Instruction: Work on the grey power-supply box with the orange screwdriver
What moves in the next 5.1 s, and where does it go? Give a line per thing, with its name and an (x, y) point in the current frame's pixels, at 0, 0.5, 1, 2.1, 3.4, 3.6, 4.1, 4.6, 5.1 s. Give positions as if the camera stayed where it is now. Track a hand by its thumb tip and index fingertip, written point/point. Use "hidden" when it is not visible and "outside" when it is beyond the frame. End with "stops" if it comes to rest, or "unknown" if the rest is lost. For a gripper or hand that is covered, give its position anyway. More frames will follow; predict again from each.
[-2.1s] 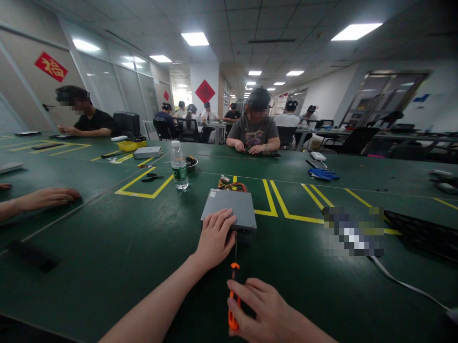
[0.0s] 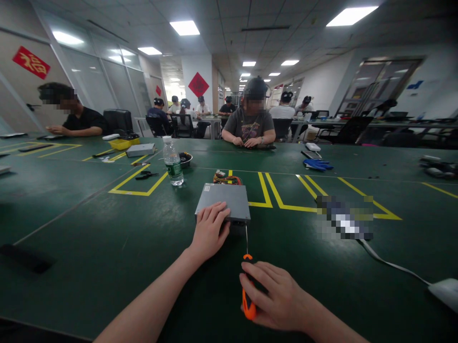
orange and black screwdriver: (248, 266) (250, 266) (250, 267) (249, 267) (246, 267) (245, 266) (245, 267) (235, 266) (234, 267)
right hand: (248, 302)/(242, 281) (248, 319)/(242, 291) (248, 323)/(247, 296) (245, 328)/(243, 294) (242, 309)/(245, 299) (242, 323)/(234, 291) (242, 319)/(239, 296) (232, 315)/(231, 293) (229, 313)/(227, 293)

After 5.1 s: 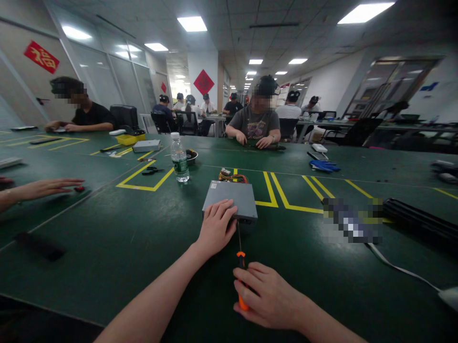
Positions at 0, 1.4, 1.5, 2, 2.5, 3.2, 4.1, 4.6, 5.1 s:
orange and black screwdriver: (242, 264) (236, 262) (235, 263) (237, 263) (237, 263) (235, 262) (238, 263) (239, 262) (257, 264)
right hand: (237, 307)/(235, 289) (237, 310)/(225, 287) (237, 305)/(231, 293) (237, 306)/(234, 293) (238, 300)/(237, 292) (239, 303)/(230, 290) (237, 308)/(234, 292) (239, 301)/(238, 291) (255, 308)/(247, 288)

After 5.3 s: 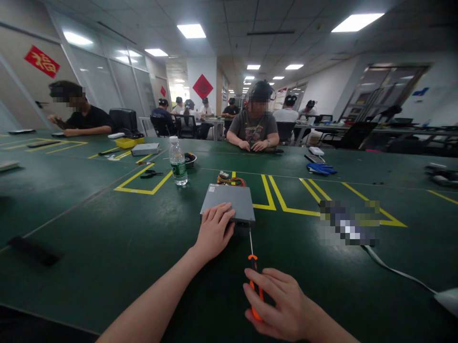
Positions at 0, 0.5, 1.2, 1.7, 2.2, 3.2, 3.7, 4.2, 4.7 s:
right hand: (252, 311)/(245, 293) (257, 308)/(249, 292) (248, 328)/(237, 294) (254, 328)/(248, 296) (252, 329)/(247, 294) (250, 328)/(240, 291) (247, 322)/(240, 290) (248, 322)/(243, 288) (250, 323)/(242, 288)

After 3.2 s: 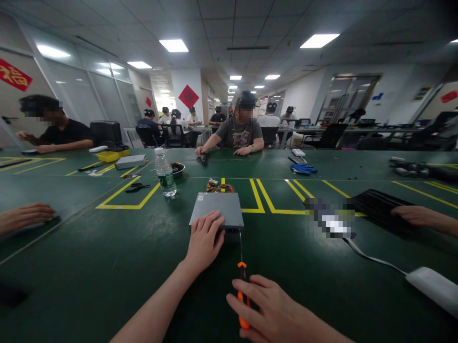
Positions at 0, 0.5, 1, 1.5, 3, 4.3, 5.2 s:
right hand: (242, 338)/(231, 301) (239, 333)/(231, 299) (240, 332)/(234, 297) (243, 333)/(233, 297) (239, 314)/(237, 312) (246, 318)/(247, 308) (247, 300)/(247, 300)

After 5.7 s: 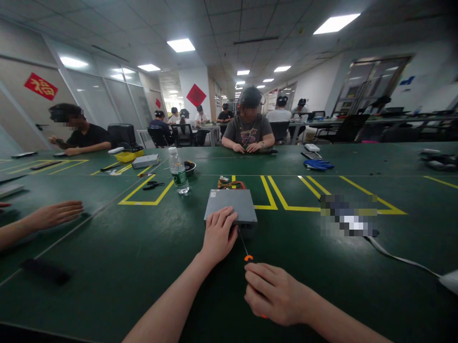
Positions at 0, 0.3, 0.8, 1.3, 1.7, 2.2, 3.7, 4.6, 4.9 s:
orange and black screwdriver: (250, 263) (251, 262) (251, 261) (249, 260) (245, 264) (244, 266) (239, 270) (247, 268) (250, 266)
left hand: (236, 227)/(239, 216) (235, 227)/(239, 216) (236, 227)/(239, 216) (248, 240)/(249, 240) (242, 237)/(252, 233) (236, 227)/(241, 213) stops
right hand: (249, 297)/(249, 295) (250, 294)/(249, 289) (251, 291)/(248, 289) (241, 294)/(245, 287) (248, 295)/(239, 289) (242, 322)/(234, 290) (237, 321)/(229, 296) (247, 304)/(242, 293) (243, 290)/(246, 286)

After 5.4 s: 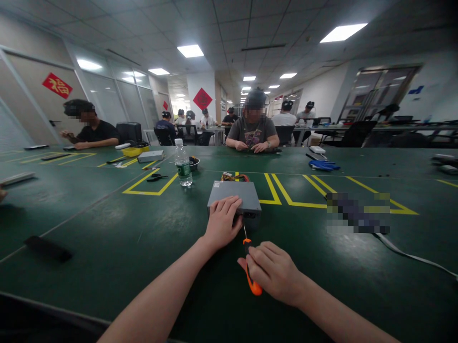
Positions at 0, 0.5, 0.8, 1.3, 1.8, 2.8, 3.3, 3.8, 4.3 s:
right hand: (247, 262)/(246, 266) (244, 295)/(238, 261) (242, 295)/(243, 268) (247, 296)/(252, 268) (244, 303)/(249, 271) (249, 286)/(253, 270) (256, 265)/(247, 260) (249, 299)/(244, 264) (245, 300)/(238, 266)

